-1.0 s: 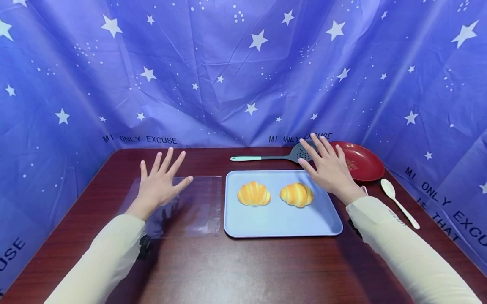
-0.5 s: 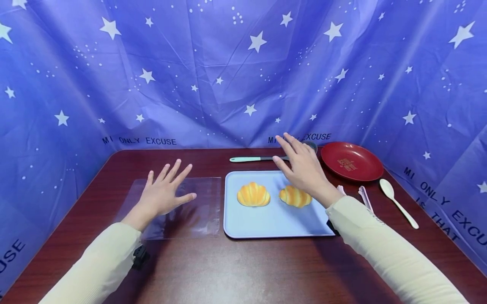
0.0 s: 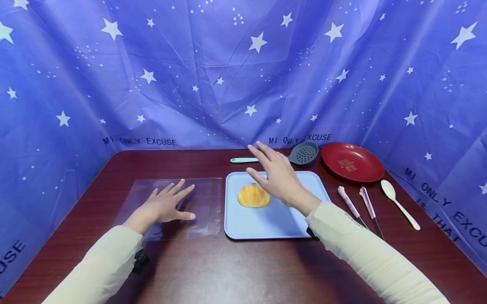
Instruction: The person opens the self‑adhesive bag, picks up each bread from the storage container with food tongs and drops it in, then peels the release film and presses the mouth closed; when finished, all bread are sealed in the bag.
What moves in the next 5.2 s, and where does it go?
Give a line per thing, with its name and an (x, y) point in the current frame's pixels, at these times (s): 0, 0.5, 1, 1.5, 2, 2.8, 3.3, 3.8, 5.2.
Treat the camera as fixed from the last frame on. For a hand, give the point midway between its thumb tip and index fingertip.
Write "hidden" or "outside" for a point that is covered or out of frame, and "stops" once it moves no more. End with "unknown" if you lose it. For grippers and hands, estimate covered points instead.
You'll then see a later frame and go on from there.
left hand: (197, 201) (188, 209) (185, 209) (182, 209) (182, 209) (189, 204) (183, 203) (183, 203) (182, 196)
right hand: (251, 158) (230, 173) (213, 189) (208, 199) (207, 205) (207, 208) unknown

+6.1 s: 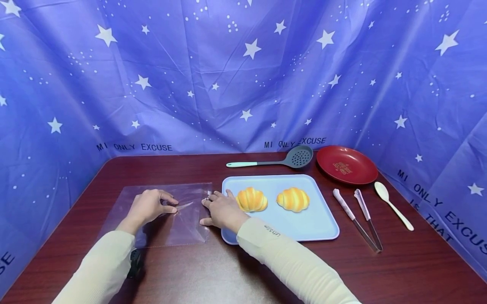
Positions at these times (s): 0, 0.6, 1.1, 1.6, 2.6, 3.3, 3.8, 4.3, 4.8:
clear plastic bag: (161, 213) (161, 210) (159, 205) (156, 200) (154, 195) (155, 201) (156, 203) (161, 203) (166, 204)
left hand: (180, 208) (179, 205) (175, 195) (175, 183) (173, 175) (173, 185) (173, 189) stops

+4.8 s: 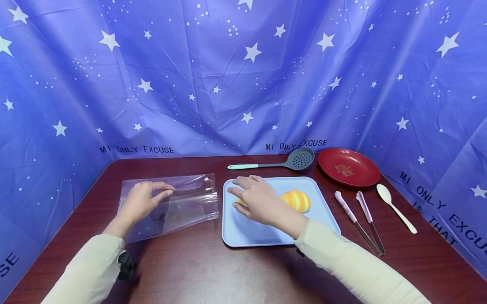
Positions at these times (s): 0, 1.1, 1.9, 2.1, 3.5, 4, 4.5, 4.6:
pink-tipped food tongs: (361, 219) (361, 219) (361, 219) (361, 219) (361, 193) (349, 181) (338, 183) (335, 185)
right hand: (233, 198) (332, 182) (363, 199) (365, 203) (361, 197) (348, 186) (335, 190) (332, 193)

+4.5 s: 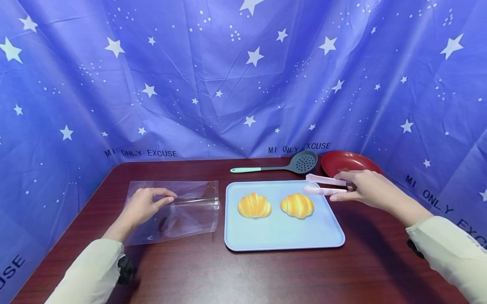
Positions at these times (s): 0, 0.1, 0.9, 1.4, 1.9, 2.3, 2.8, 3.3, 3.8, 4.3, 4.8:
pink-tipped food tongs: (338, 187) (335, 188) (330, 195) (329, 196) (325, 194) (325, 196) (326, 194) (309, 186) (279, 186) (256, 189) (234, 191)
yellow croissant bread: (298, 206) (298, 206) (298, 206) (298, 206) (297, 206) (297, 206) (296, 200) (278, 190) (248, 193) (226, 198) (207, 202)
right hand: (338, 193) (335, 196) (326, 201) (324, 201) (322, 199) (324, 201) (326, 197) (308, 187) (277, 186) (252, 192) (232, 194)

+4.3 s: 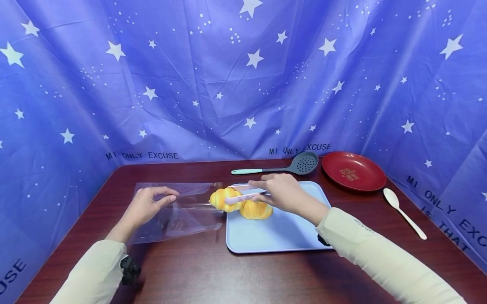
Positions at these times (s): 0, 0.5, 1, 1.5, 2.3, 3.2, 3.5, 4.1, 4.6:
pink-tipped food tongs: (257, 191) (236, 193) (218, 195) (212, 196) (199, 202) (193, 207) (196, 205) (215, 196) (234, 192)
yellow croissant bread: (227, 199) (208, 203) (190, 205) (186, 205) (173, 214) (171, 222) stops
right hand: (253, 193) (233, 195) (215, 196) (212, 198) (200, 205) (193, 209) (197, 206) (217, 198) (235, 193)

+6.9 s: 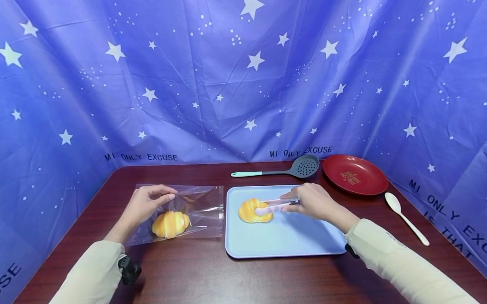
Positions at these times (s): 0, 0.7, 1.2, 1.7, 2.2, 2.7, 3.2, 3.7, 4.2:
pink-tipped food tongs: (285, 204) (266, 197) (248, 197) (242, 195) (241, 199) (243, 199) (233, 200) (224, 202) (220, 212)
yellow croissant bread: (256, 211) (235, 202) (215, 203) (210, 202) (208, 205) (209, 205) (201, 205) (193, 205) (189, 214)
right hand: (286, 207) (267, 199) (245, 199) (241, 197) (240, 199) (242, 199) (234, 202) (226, 204) (222, 213)

